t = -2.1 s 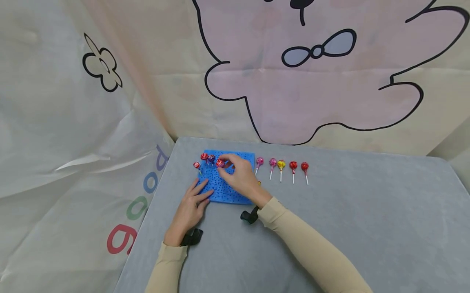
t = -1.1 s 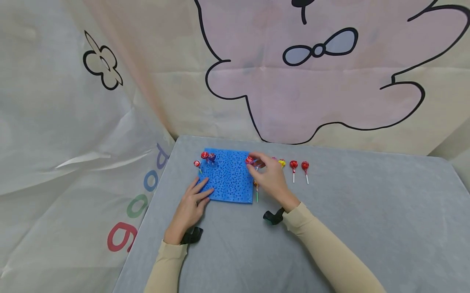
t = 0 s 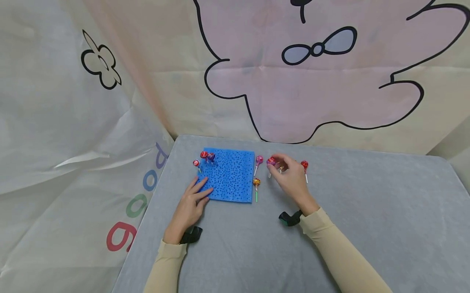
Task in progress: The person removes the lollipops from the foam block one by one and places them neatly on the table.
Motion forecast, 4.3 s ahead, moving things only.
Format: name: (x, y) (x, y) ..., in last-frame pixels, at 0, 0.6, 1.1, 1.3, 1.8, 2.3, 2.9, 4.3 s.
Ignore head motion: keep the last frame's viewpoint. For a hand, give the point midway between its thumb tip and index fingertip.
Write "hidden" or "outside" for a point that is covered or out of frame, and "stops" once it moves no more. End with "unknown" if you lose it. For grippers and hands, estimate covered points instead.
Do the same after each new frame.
pink lollipop: (271, 163) (269, 170) (267, 179) (267, 180) (268, 183) stops
right hand: (273, 161) (272, 168) (269, 178) (270, 180) (270, 183) (270, 183) (273, 173) (248, 160)

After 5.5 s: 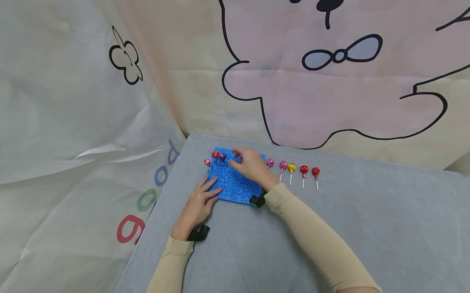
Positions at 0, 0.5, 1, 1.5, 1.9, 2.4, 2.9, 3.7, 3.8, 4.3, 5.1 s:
purple lollipop: (222, 157) (222, 157) (223, 157) (224, 158) (224, 158) (225, 153) (237, 152) (275, 153) (280, 154) (304, 160) (309, 165)
right hand: (232, 157) (227, 157) (223, 159) (224, 160) (224, 160) (224, 154) (236, 152) (276, 154) (281, 155) (304, 159) (310, 165)

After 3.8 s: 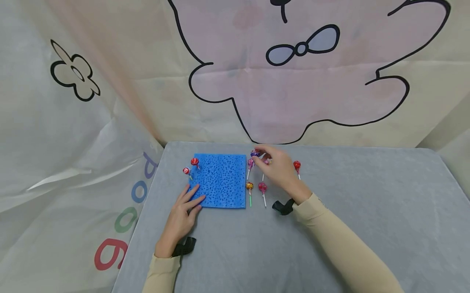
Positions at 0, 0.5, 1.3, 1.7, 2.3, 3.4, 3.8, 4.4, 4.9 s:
purple lollipop: (255, 154) (278, 157) (285, 161) (282, 166) (275, 175) (275, 188) stops
right hand: (256, 154) (280, 156) (286, 161) (283, 166) (276, 177) (276, 185) (280, 168) (279, 159) (269, 154)

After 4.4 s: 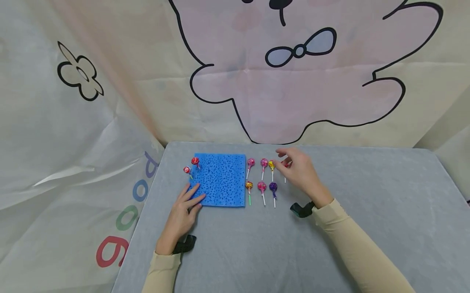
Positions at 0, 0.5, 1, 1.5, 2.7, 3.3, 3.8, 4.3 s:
right hand: (278, 158) (268, 154) (248, 156) (221, 159) (196, 160) (195, 160) (193, 157) (199, 156)

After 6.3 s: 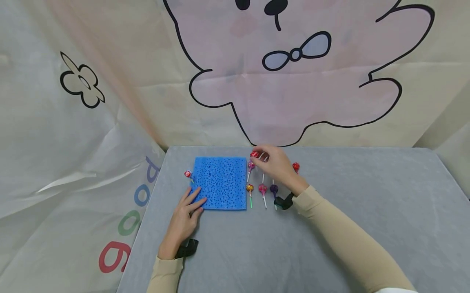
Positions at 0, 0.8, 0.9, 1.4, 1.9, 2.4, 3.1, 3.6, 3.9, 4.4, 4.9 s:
red lollipop: (255, 155) (277, 157) (279, 157) (286, 159) (290, 164) (287, 177) (286, 186) (286, 187) stops
right hand: (254, 156) (277, 157) (280, 157) (286, 159) (291, 162) (289, 179) (287, 188) (288, 189) (289, 189) (294, 178) (296, 166)

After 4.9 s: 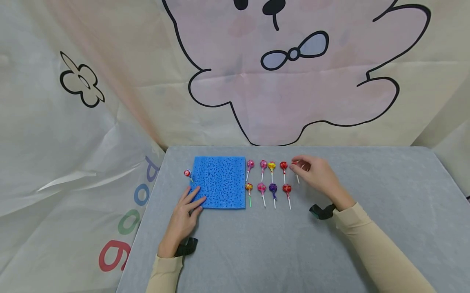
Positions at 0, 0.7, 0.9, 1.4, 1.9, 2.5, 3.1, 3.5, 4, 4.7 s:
right hand: (294, 165) (285, 163) (278, 162) (255, 161) (238, 165) (216, 170) (199, 172) (190, 172) (186, 173) (182, 169)

